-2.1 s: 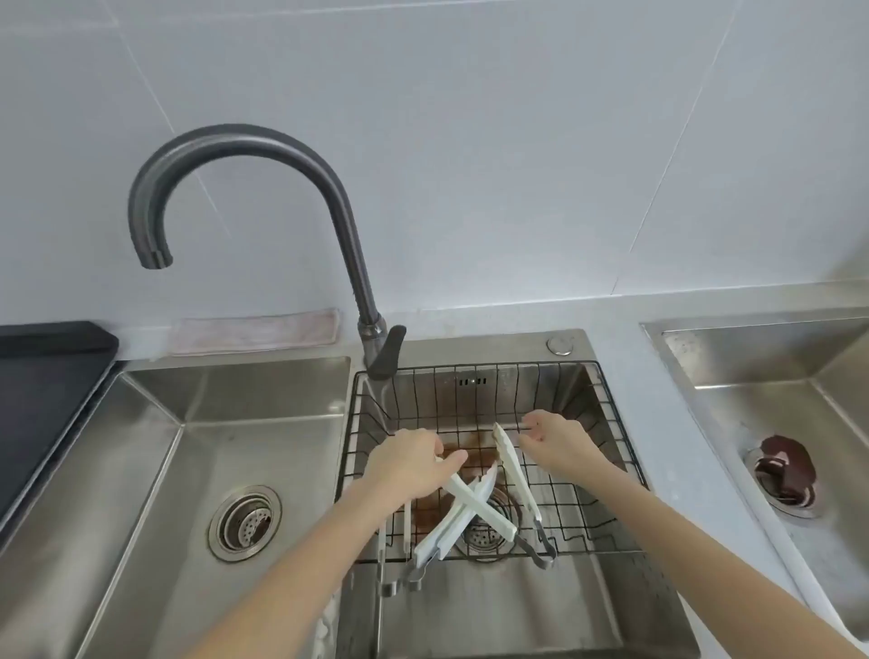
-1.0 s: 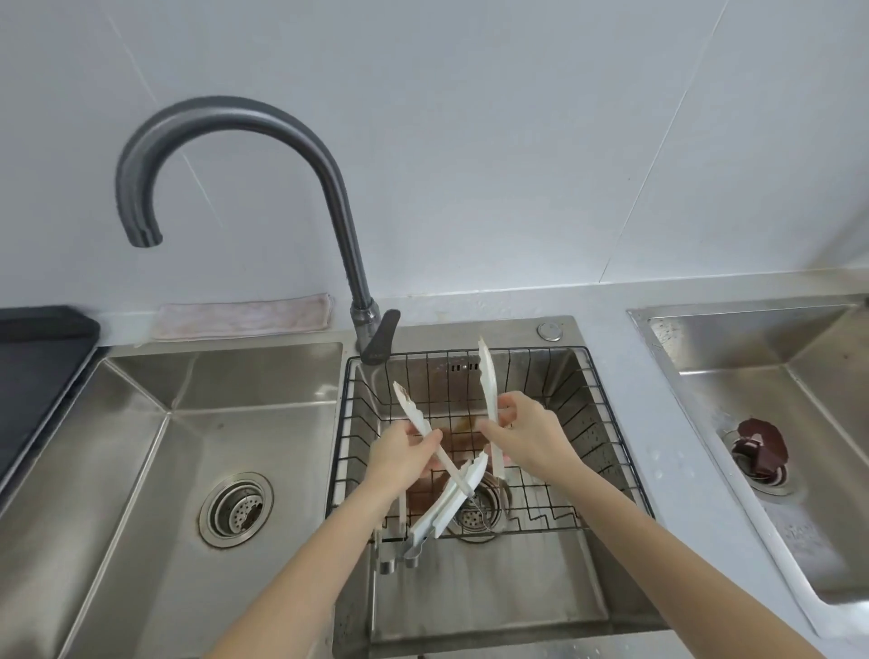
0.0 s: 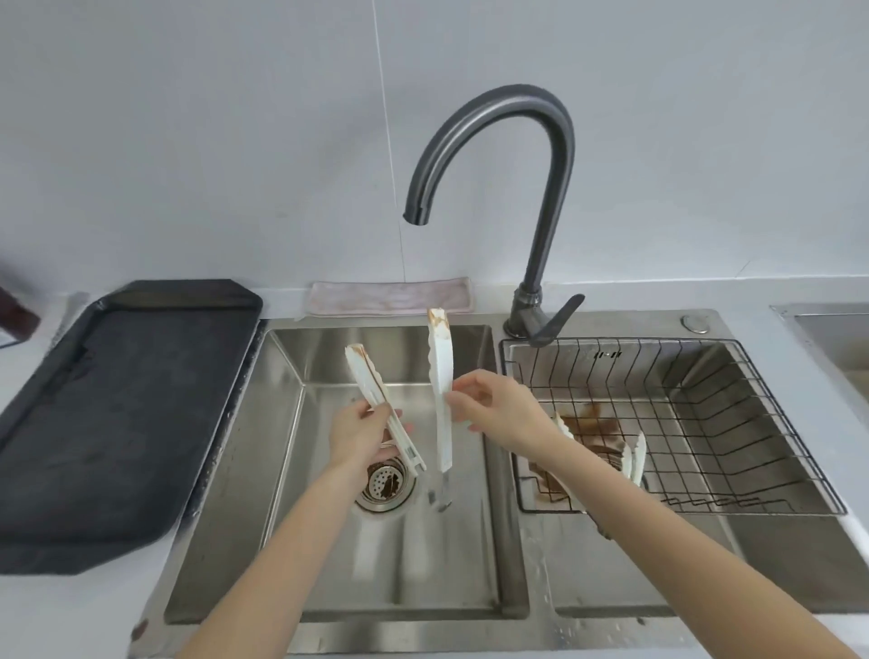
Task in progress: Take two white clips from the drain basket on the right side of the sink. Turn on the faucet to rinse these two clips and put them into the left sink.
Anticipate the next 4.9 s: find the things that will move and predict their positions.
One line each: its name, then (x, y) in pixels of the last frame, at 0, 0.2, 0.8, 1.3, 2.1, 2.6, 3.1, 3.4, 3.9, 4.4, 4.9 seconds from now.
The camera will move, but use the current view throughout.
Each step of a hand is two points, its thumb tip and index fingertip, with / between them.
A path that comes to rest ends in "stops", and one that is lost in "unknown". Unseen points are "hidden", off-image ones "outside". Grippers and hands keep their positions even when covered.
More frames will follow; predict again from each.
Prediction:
white tongs with metal hinge: (415, 408) (408, 399) (414, 385) (409, 390) (398, 395) (357, 408) (378, 404) (387, 395) (377, 385) (442, 366) (450, 370)
left hand: (384, 406)/(393, 401) (376, 394)/(383, 387) (381, 381)/(390, 375) (375, 382)/(384, 376) (368, 385)/(375, 378) (330, 387)/(316, 378) (347, 388)/(349, 389) (358, 385)/(362, 387) (348, 375)/(348, 370) (422, 369)/(430, 367) (432, 376)/(436, 369)
right hand: (453, 386)/(454, 381) (517, 335)/(533, 328) (561, 306)/(566, 308) (562, 314)/(570, 316) (487, 346)/(479, 350) (409, 346)/(388, 346) (417, 313)/(408, 334) (420, 305)/(408, 320) (392, 310)/(392, 304) (434, 324)/(440, 320) (451, 313)/(450, 323)

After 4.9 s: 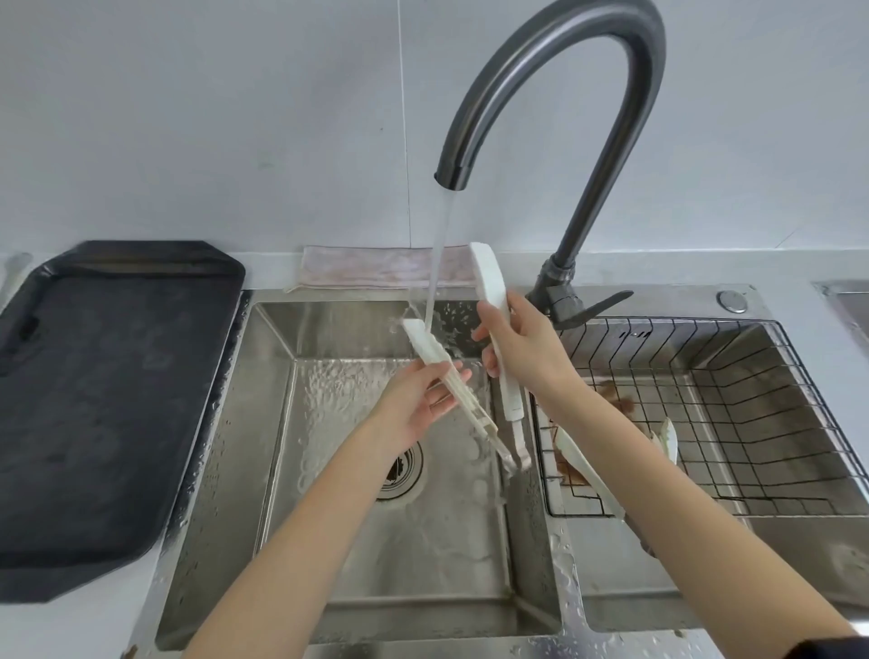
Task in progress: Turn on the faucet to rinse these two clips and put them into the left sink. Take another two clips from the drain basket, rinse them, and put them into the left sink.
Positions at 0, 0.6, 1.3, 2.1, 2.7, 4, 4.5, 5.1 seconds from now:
white tongs with metal hinge: (475, 363) (460, 387) (470, 370) (401, 357) (414, 434) (425, 484) stops
white tongs with metal hinge: (618, 482) (618, 482) (618, 482) (618, 482) (618, 482) (618, 482) (618, 482) (639, 488)
left hand: (452, 366)/(456, 358) (443, 322)/(440, 311) (440, 281)/(454, 267) (341, 330)/(346, 336) (386, 422)/(379, 387) (418, 434)/(414, 402) (554, 441)/(544, 406) (627, 479)/(615, 500)
right hand: (482, 299)/(478, 308) (479, 364)/(459, 390) (503, 346)/(466, 353) (419, 307)/(420, 306) (440, 397)/(435, 403) (463, 417)/(470, 393) (602, 414)/(588, 390) (649, 479)/(649, 469)

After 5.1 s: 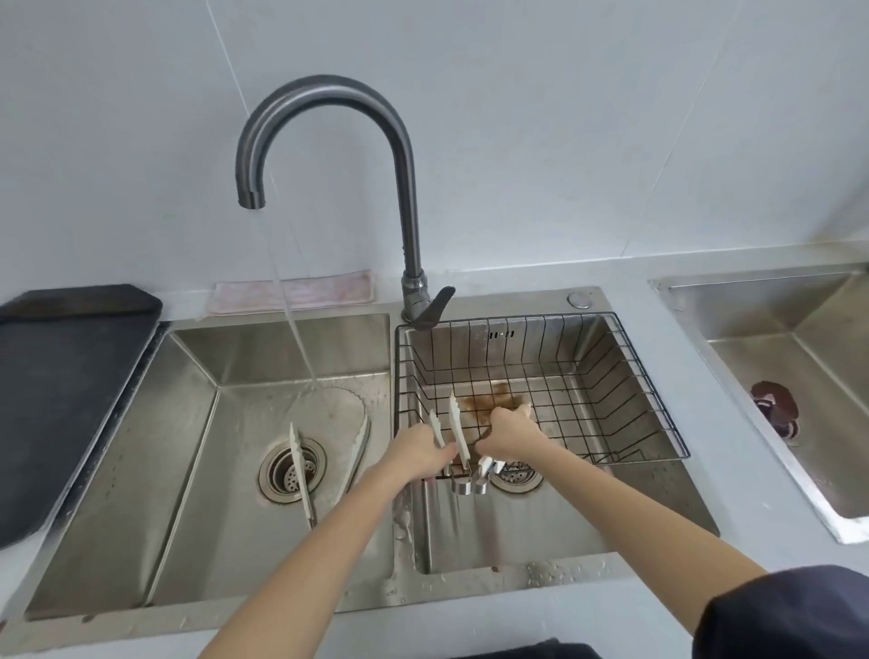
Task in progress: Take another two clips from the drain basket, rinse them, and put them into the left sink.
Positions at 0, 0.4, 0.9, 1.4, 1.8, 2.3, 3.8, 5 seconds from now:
white tongs with metal hinge: (464, 447) (461, 441) (404, 399) (296, 399) (246, 400) (244, 381) (284, 354) (312, 375)
left hand: (456, 441)/(446, 460) (453, 441)/(447, 446) (387, 424)/(370, 388) (277, 407)/(272, 404) (228, 404)/(230, 402) (227, 388)/(234, 382) (290, 367)/(302, 361) (300, 311)/(313, 313)
right hand: (484, 443)/(492, 439) (474, 432)/(494, 409) (427, 377)/(457, 346) (335, 368)/(328, 364) (299, 338)/(295, 330) (297, 313)/(281, 313) (280, 288)/(282, 330) (365, 354)/(329, 367)

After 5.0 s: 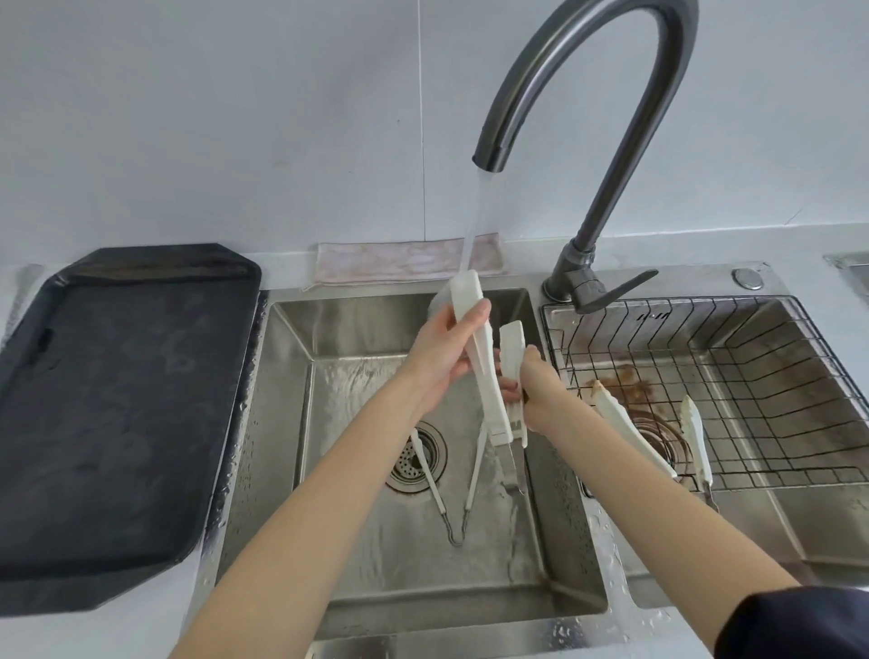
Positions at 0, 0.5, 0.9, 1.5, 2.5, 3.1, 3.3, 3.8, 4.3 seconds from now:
white tongs with metal hinge: (497, 378) (499, 374) (499, 365) (491, 360) (453, 487) (453, 501) stops
left hand: (489, 300)/(490, 300) (488, 289)/(495, 276) (469, 273)/(482, 274) (430, 292)/(444, 289) (413, 445)/(411, 426) (413, 459)/(407, 449) (416, 463)/(410, 453) (426, 439)/(422, 413) (536, 406)/(526, 367)
right hand: (528, 344)/(495, 361) (523, 342)/(495, 356) (539, 324)/(507, 330) (549, 303)/(533, 300) (493, 446)/(494, 450) (488, 454)/(491, 454) (486, 456)/(491, 449) (486, 439)/(495, 406) (585, 401)/(591, 355)

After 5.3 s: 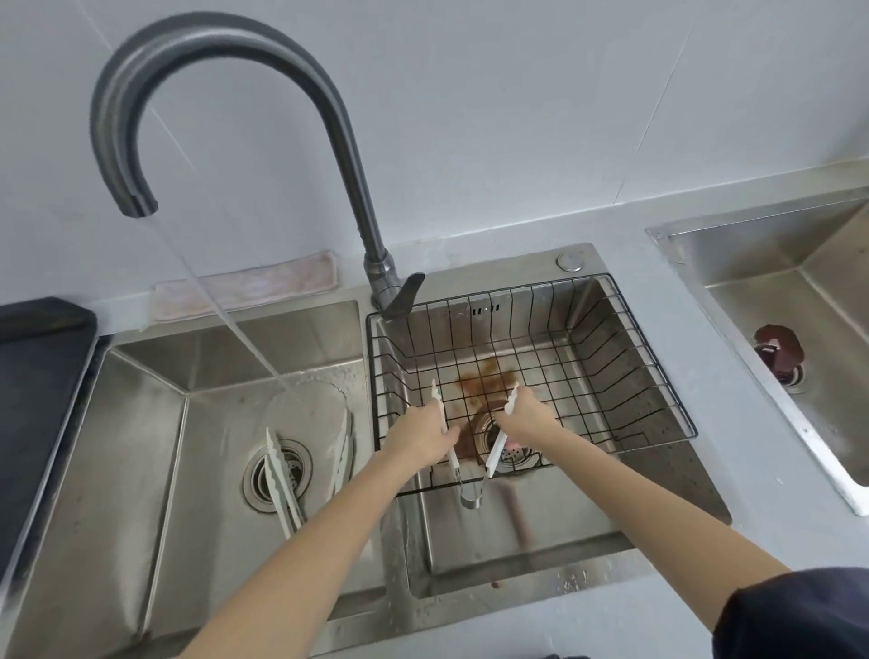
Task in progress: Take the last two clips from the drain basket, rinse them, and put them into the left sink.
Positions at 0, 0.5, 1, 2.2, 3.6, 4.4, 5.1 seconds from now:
white tongs with metal hinge: (472, 438) (436, 408) (289, 427) (202, 422) (239, 376) (280, 390) (289, 395)
left hand: (457, 425)/(437, 421) (406, 382)/(400, 369) (252, 412)/(247, 400) (169, 417)/(167, 413) (224, 371)/(237, 359) (245, 360)/(257, 366) (241, 314)/(256, 330)
right hand: (500, 415)/(517, 392) (457, 398)/(476, 361) (330, 378)/(330, 359) (227, 327)/(226, 360) (230, 302)/(233, 296) (304, 305)/(319, 299) (339, 343)/(333, 350)

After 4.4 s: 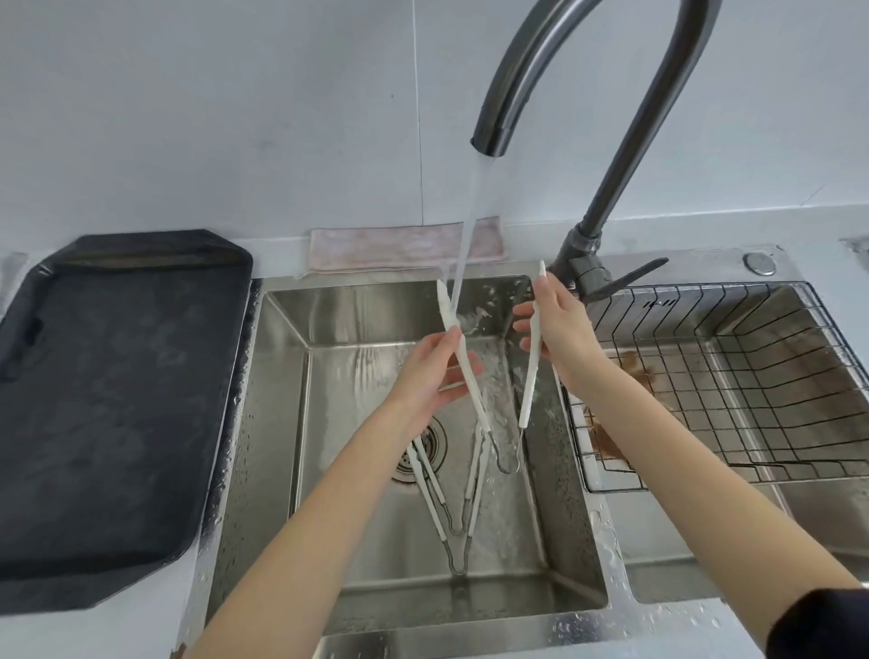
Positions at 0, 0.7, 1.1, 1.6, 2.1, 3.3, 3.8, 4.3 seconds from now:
white tongs with metal hinge: (498, 365) (501, 372) (503, 373) (498, 364) (476, 339) (451, 430) (456, 504) (452, 499)
left hand: (460, 329)/(470, 336) (483, 280)/(486, 298) (490, 285)/(499, 277) (468, 262)/(468, 263) (422, 270)/(427, 250) (429, 426)/(404, 380) (431, 490)/(409, 445) (423, 484)/(404, 447)
right hand: (538, 277)/(530, 272) (541, 321)/(516, 327) (532, 308)/(502, 315) (548, 294)/(529, 291) (484, 271)/(490, 250) (474, 415)/(475, 403) (481, 479)/(494, 475) (479, 477)/(490, 464)

